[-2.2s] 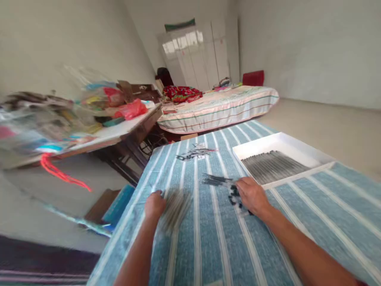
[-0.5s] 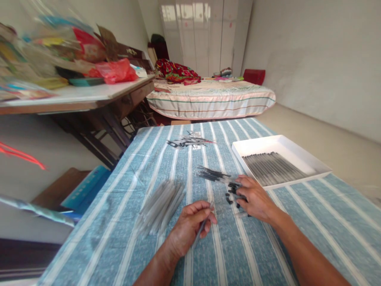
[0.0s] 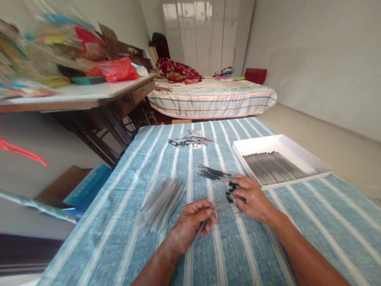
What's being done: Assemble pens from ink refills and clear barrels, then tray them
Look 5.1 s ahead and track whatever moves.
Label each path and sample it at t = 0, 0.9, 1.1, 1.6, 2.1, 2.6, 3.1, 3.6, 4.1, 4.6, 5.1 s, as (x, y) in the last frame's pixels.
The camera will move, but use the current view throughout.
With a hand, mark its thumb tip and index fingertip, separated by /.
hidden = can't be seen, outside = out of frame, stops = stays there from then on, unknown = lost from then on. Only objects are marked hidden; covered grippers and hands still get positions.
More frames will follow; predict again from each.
clear pen barrel: (202, 226) (203, 227) (203, 229) (201, 230) (187, 215) (187, 215) (188, 218) (191, 221) (192, 220) (195, 223) (195, 218)
thin black ink refill: hidden hidden hidden hidden (215, 181) (212, 189) (217, 197) (214, 205) hidden hidden hidden
small black pen end plug: hidden hidden hidden hidden hidden hidden hidden hidden hidden (227, 194) (207, 196)
left hand: (214, 210)/(214, 211) (215, 211)/(214, 211) (215, 212)/(214, 212) (213, 214)/(212, 215) (195, 200)/(197, 193) (195, 201)/(198, 193) (201, 212)/(206, 204) (205, 217)/(210, 211) (200, 207)/(207, 196) (206, 212)/(211, 204) (203, 208)/(209, 199)
right hand: (236, 198)/(234, 200) (232, 197)/(230, 198) (231, 191)/(227, 192) (222, 182)/(220, 185) (226, 180)/(225, 185) (229, 184)/(229, 189) (232, 189)/(233, 191) (225, 196)/(227, 199) (226, 188)/(227, 192) (230, 194)/(231, 198) (210, 196)/(209, 195)

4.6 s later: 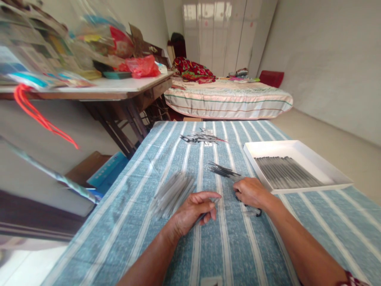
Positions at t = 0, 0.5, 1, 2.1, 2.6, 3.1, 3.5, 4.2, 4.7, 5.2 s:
small black pen end plug: (236, 191) (219, 190) (216, 193) (218, 196) (218, 198) (218, 200) stops
left hand: (216, 204)/(221, 198) (213, 200)/(219, 193) (213, 199)/(218, 193) (216, 204)/(219, 202) (216, 205)/(219, 206) stops
right hand: (239, 192)/(240, 196) (221, 190)/(220, 189) (218, 191)/(218, 191) (220, 199)/(219, 200) (219, 199)/(219, 199) (221, 200)/(220, 201) (218, 199)/(223, 207) (218, 200)/(220, 203) (217, 197)/(227, 210) (217, 199)/(226, 209)

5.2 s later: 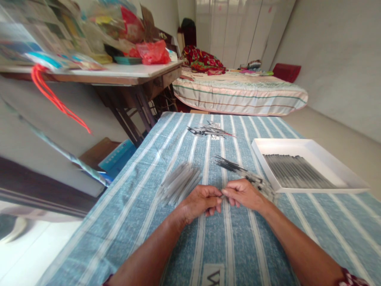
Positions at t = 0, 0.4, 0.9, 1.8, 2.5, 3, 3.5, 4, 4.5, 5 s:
clear pen barrel: (210, 206) (209, 205) (214, 205) (209, 192) (209, 188) (211, 189) (211, 190) (213, 196) (214, 205) (216, 202)
small black pen end plug: (223, 195) (222, 194) (226, 194) (209, 170) (201, 169) (202, 170) (203, 171) (210, 174) (213, 181) (210, 178)
clear pen cap with black clip: hidden hidden hidden hidden hidden hidden (251, 186) (247, 187) (235, 199) (237, 195)
small black pen end plug: hidden hidden hidden hidden hidden hidden hidden (239, 185) (226, 199) hidden
left hand: (223, 201)/(223, 200) (223, 201)/(223, 200) (227, 202)/(225, 209) (216, 183)/(210, 186) (214, 181)/(212, 183) (214, 181)/(212, 184) (215, 183)/(213, 186) (219, 188)/(217, 190) (228, 198)/(224, 203) (225, 188)/(224, 192)
right hand: (223, 191)/(230, 201) (223, 192)/(232, 202) (227, 189)/(234, 198) (254, 193)/(254, 194) (247, 186)/(247, 189) (255, 193)/(255, 194) (253, 190)/(252, 191) (245, 189)/(246, 192) (233, 201)/(233, 207) (237, 198)/(236, 200)

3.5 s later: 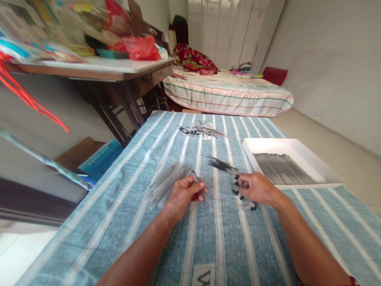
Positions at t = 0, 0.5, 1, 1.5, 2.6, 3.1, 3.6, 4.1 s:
clear pen barrel: (202, 191) (204, 197) (205, 206) (207, 203) (201, 189) (199, 185) (199, 187) (203, 185)
small black pen end plug: (193, 172) (201, 174) (204, 182) (201, 179) (181, 173) (179, 174) (180, 177) (187, 175)
clear pen cap with black clip: (242, 185) (237, 187) (226, 199) (228, 195) (224, 201) (221, 195) (219, 197) (216, 194)
small black pen end plug: hidden (230, 185) (217, 199) hidden hidden (207, 195) hidden hidden
left hand: (206, 184)/(204, 186) (210, 189)/(208, 191) (218, 198)/(215, 204) (216, 189)/(215, 192) (203, 178)/(200, 182) (202, 177)/(203, 181) (204, 180)/(204, 185) (208, 180)/(210, 187)
right hand: (244, 190)/(242, 190) (235, 189)/(237, 191) (224, 201)/(224, 207) (228, 198)/(227, 200) (219, 206)/(222, 205) (216, 197)/(216, 200) (215, 197)/(217, 203) (213, 194)/(215, 200)

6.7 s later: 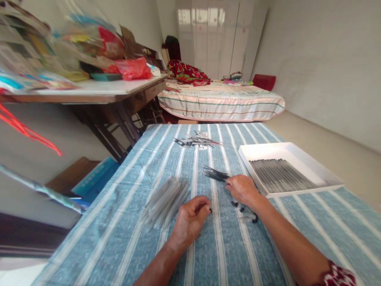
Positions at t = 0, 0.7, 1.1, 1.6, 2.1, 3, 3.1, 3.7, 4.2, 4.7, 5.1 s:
small black pen end plug: (211, 211) (211, 212) (211, 212) (211, 212) (211, 212) (211, 212) (211, 212) (211, 212) (208, 214) (213, 200) (211, 200)
clear pen barrel: hidden hidden (184, 195) (182, 198) (185, 205) (189, 209) (189, 210) (195, 210) (195, 212) (196, 213) (197, 216)
thin black ink refill: hidden hidden (217, 180) (216, 183) (211, 187) (213, 192) (213, 192) hidden hidden hidden hidden
left hand: (208, 205)/(211, 205) (184, 200)/(185, 204) (183, 205)/(187, 206) (188, 203)/(192, 202) (191, 198)/(197, 195) (197, 206)/(204, 206) (199, 207)/(204, 207) (204, 203)/(205, 198) (204, 201)/(203, 195) (206, 205)/(208, 199) (208, 209)/(212, 204)
right hand: (229, 186)/(231, 189) (230, 187)/(229, 187) (229, 187)/(229, 189) (230, 190)/(230, 191) (230, 184)/(228, 186) (228, 184)/(227, 186) (228, 183)/(227, 185) (215, 195)/(210, 190) (212, 217)/(209, 216) (213, 204)/(215, 201) (214, 202)/(212, 200)

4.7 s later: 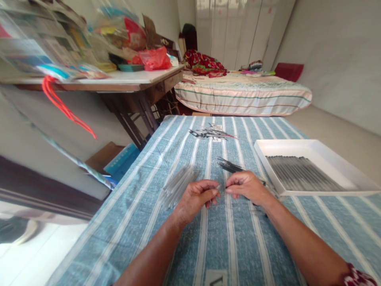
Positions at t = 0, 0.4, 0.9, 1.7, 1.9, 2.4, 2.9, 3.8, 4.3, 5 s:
small black pen end plug: (226, 188) (224, 187) (223, 191) (223, 192) (222, 192) (222, 191) (222, 192) (223, 194) (225, 190) (220, 178)
left hand: (219, 192)/(220, 187) (221, 195)/(224, 191) (220, 198)/(224, 197) (219, 200)/(224, 202) (220, 200)/(225, 202) (219, 199)/(224, 202) (221, 200)/(225, 203) (222, 201)/(225, 202) (222, 201)/(223, 205) (220, 192)/(216, 196)
right hand: (225, 192)/(226, 190) (227, 189)/(224, 187) (224, 192)/(222, 194) (223, 194)/(226, 199) (222, 191)/(230, 200) (221, 191)/(225, 197) (220, 188)/(231, 201) (221, 194)/(228, 199) (225, 188)/(234, 197) (265, 197)/(272, 204)

